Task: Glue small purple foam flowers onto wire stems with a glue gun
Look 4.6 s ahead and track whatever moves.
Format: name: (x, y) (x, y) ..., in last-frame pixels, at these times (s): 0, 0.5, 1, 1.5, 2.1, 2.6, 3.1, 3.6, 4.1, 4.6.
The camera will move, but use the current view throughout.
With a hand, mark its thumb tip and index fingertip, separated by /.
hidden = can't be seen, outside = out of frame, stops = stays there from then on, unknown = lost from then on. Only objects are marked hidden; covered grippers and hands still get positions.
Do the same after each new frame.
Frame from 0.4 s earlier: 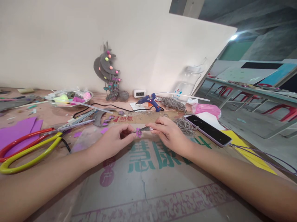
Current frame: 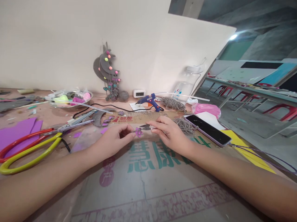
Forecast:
small purple foam flower on stem: (138, 131) (139, 132) (138, 132) (138, 131) (140, 134) (135, 126) stops
pink thread snips: (151, 128) (151, 128) (151, 129) (153, 124) (154, 132) (152, 136) (149, 137) stops
left hand: (136, 133)/(134, 138) (135, 133)/(134, 137) (135, 134)/(135, 137) (136, 133)/(134, 137) (137, 135)/(136, 139) (132, 128)/(132, 131) stops
right hand: (154, 130)/(147, 125) (155, 130)/(148, 125) (155, 130)/(147, 126) (156, 126)/(150, 121) (145, 133)/(146, 139) (152, 129)/(146, 141) (149, 132)/(143, 142) (150, 131)/(144, 140) (149, 133)/(145, 140) (148, 133)/(144, 143)

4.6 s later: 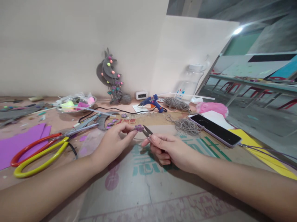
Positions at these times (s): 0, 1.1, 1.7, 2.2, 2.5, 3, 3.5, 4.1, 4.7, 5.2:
small purple foam flower on stem: (139, 128) (140, 133) (142, 135) (140, 131) (140, 132) (141, 132) (138, 129) (131, 121) (138, 129) (137, 129)
pink thread snips: (153, 138) (155, 132) (155, 132) (154, 131) (154, 131) (156, 129) (153, 135) (148, 136) (151, 136) (151, 136)
blue hot glue gun: (151, 101) (151, 101) (151, 101) (151, 101) (151, 101) (151, 101) (151, 101) (151, 101) (151, 101) (157, 94)
left hand: (135, 131)/(135, 134) (137, 135)/(136, 139) (138, 138)/(137, 141) (136, 134)/(136, 138) (138, 135)/(137, 138) (138, 134)/(137, 138) (135, 131)/(135, 133) (129, 122)/(128, 128) (135, 129)/(135, 134) (133, 128)/(132, 133)
right hand: (151, 136)/(148, 146) (158, 134)/(153, 127) (159, 136)/(153, 129) (159, 135)/(154, 127) (158, 135)/(153, 128) (159, 131)/(154, 124) (154, 138)/(150, 131) (153, 148)/(147, 143) (152, 106)/(155, 105) (154, 100)/(154, 104)

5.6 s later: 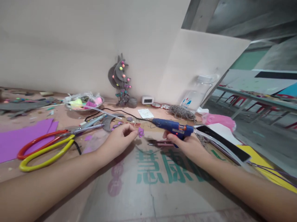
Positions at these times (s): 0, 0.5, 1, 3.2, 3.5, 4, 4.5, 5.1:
blue hot glue gun: (174, 128) (171, 139) (170, 139) hidden (171, 138) (172, 138) (168, 104) (156, 107)
right hand: (168, 133)/(167, 135) (162, 143)/(163, 139) (161, 144)/(163, 141) unknown

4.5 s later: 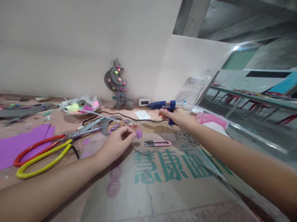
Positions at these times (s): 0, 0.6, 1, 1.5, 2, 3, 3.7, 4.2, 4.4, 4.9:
small purple foam flower on stem: (139, 134) (139, 134) (140, 133) (142, 137) (143, 139) (142, 145) (143, 144) (145, 141) (145, 141) (142, 144)
blue hot glue gun: (163, 106) (152, 109) stops
left hand: (136, 134)/(134, 139) (136, 134)/(135, 139) (136, 133)/(136, 137) (141, 141)/(139, 146) (141, 142)/(144, 134) (139, 140)/(141, 140) (137, 142)/(140, 141) (138, 145)/(142, 142) (138, 146)/(141, 143) (139, 141)/(139, 146)
right hand: (160, 111)/(160, 114) (154, 114)/(156, 113) (152, 130)/(150, 131) (147, 136)/(147, 141) (147, 138)/(147, 142) (147, 143)/(145, 146) (147, 141)/(146, 144) (149, 138)/(149, 143) (148, 139)/(148, 143) (148, 141)/(147, 144)

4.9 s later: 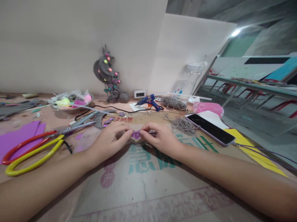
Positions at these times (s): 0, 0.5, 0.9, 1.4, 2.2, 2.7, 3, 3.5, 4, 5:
small purple foam flower on stem: (136, 135) (137, 136) (137, 136) (137, 134) (137, 134) (137, 136) (137, 134) (137, 133) (139, 130) (139, 131)
left hand: (132, 132)/(133, 137) (133, 136)/(133, 139) (133, 136)/(132, 139) (134, 134)/(136, 137) (135, 137)/(135, 138) (136, 138)/(134, 141) (136, 138)/(136, 134) (130, 132)/(135, 133) (131, 134)/(131, 138) (132, 132)/(129, 141)
right hand: (141, 132)/(141, 135) (141, 133)/(140, 136) (140, 133)/(138, 136) (140, 132)/(140, 134) (140, 132)/(139, 136) (139, 135)/(138, 138) (140, 131)/(140, 135) (140, 130)/(141, 134) (143, 126)/(143, 131) (142, 127)/(143, 132)

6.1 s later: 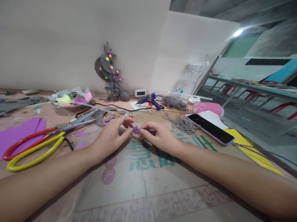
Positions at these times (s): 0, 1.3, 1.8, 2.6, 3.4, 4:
left hand: (132, 129)/(134, 125) (132, 133)/(137, 129) (132, 133)/(136, 133) (132, 132)/(136, 131) (133, 132)/(134, 135) (134, 131)/(133, 135)

